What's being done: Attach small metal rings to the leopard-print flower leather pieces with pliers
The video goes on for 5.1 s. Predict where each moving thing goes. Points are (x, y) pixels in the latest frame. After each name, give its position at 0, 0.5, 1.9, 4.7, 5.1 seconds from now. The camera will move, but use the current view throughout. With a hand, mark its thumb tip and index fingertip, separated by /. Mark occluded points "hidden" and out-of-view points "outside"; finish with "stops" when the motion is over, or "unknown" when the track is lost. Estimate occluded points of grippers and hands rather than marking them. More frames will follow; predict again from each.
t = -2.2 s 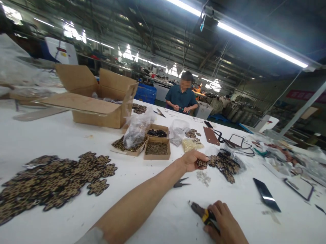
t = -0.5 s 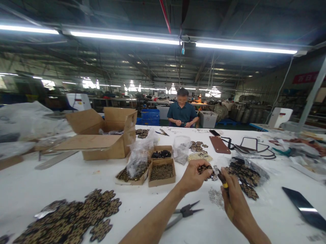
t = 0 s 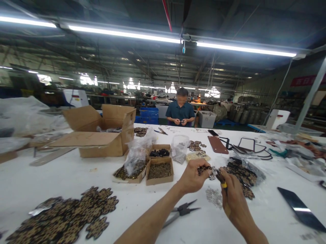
yellow and black cutting pliers: (224, 184) (226, 183) (230, 185) (241, 180) (238, 188)
leopard-print leather flower piece: (206, 171) (209, 173) (212, 175) (226, 178) hidden
left hand: (212, 172)/(211, 174) (213, 173)/(213, 175) (215, 175)/(215, 177) (227, 181)/(228, 183) (221, 187)/(225, 188)
right hand: (226, 188)/(222, 169) (229, 186)/(226, 171) (228, 186)/(226, 172) (222, 175)/(227, 175) (228, 185)/(228, 187)

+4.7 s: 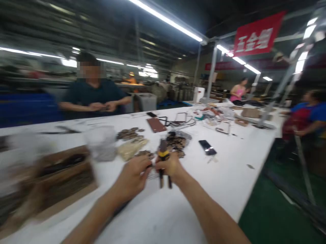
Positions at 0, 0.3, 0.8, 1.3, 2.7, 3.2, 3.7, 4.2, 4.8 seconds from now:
yellow and black cutting pliers: (164, 161) (162, 170) (163, 170) (162, 167) (159, 169) (161, 169) (162, 170) stops
leopard-print leather flower piece: (150, 167) hidden hidden hidden (135, 174) (135, 175) (137, 176) (137, 173) (139, 173)
left hand: (150, 170)/(153, 171) (146, 179)/(150, 178) (147, 181)/(150, 180) (133, 174)/(135, 172) (134, 177)/(137, 173) (135, 178)/(137, 175) (136, 179)/(138, 176) (137, 178)/(139, 175) (139, 178)/(141, 176)
right hand: (144, 167)/(151, 163) (152, 173)/(154, 174) (154, 174)/(155, 172) (157, 171)/(157, 161) (162, 169)/(156, 157) (163, 168)/(158, 159) (161, 167)/(159, 162) (164, 168)/(159, 158) (164, 166)/(161, 160)

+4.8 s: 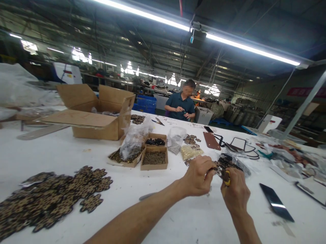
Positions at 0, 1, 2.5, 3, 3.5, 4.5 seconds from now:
yellow and black cutting pliers: (227, 179) (227, 182) hidden hidden (240, 200) (244, 214)
leopard-print leather flower piece: (216, 169) (216, 172) (166, 201) (52, 208) hidden hidden
left hand: (215, 173)/(217, 172) (217, 175)/(218, 175) (172, 202)/(169, 196) (57, 207)/(69, 195) (139, 182)/(143, 178) (193, 189)/(197, 186)

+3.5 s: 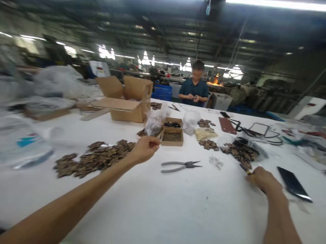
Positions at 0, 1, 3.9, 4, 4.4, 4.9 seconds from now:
yellow and black cutting pliers: (251, 174) (252, 183) stops
left hand: (162, 148)/(164, 146) (205, 160)/(209, 158) unknown
right hand: (254, 170)/(259, 171) (222, 168)/(224, 170) unknown

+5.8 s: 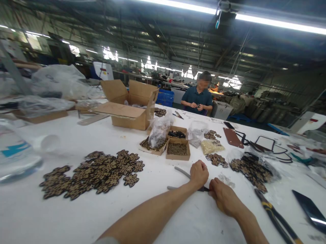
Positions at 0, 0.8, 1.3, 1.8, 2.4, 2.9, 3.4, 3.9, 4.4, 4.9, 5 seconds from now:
grey-handled needle-nose pliers: (199, 187) (203, 184) (191, 175) (211, 176) (205, 179) (208, 176) (210, 178) (211, 178) (212, 179) stops
small metal ring: hidden hidden hidden hidden (204, 144) (210, 152) (211, 153) stops
left hand: (204, 166)/(206, 167) (212, 179)/(208, 167) (208, 158)/(202, 153) (205, 156)/(206, 159) (203, 146)/(202, 146) (210, 151)/(210, 151) (210, 153)/(211, 153) (211, 154)/(212, 153) stops
right hand: (212, 191)/(211, 190) (220, 192)/(214, 189) (208, 193)/(207, 179) (201, 186)/(200, 184) (210, 201)/(199, 171) (213, 202)/(201, 171) (215, 204)/(204, 177) (217, 204)/(205, 177) (216, 205)/(206, 178) (216, 201)/(206, 179) (217, 198)/(206, 179)

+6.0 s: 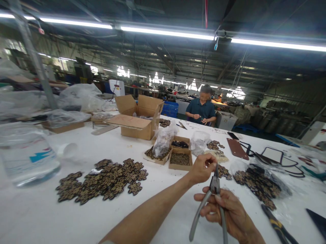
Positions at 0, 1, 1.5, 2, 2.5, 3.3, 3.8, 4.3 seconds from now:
grey-handled needle-nose pliers: (214, 191) (215, 189) (213, 192) (213, 192) (213, 191) (220, 181) (223, 183) (244, 183)
left hand: (216, 166)/(217, 166) (219, 163)/(220, 162) (216, 163)/(218, 165) (214, 164)/(215, 165) (214, 163)/(214, 166) (232, 175)/(230, 178) (232, 179)/(232, 183) (245, 212)/(231, 178)
right hand: (215, 195)/(204, 191) (216, 194)/(207, 190) (214, 196)/(204, 193) (214, 195)/(203, 193) (213, 194)/(204, 193) (219, 182)/(214, 173) (217, 187)/(218, 172) (231, 177)/(231, 178)

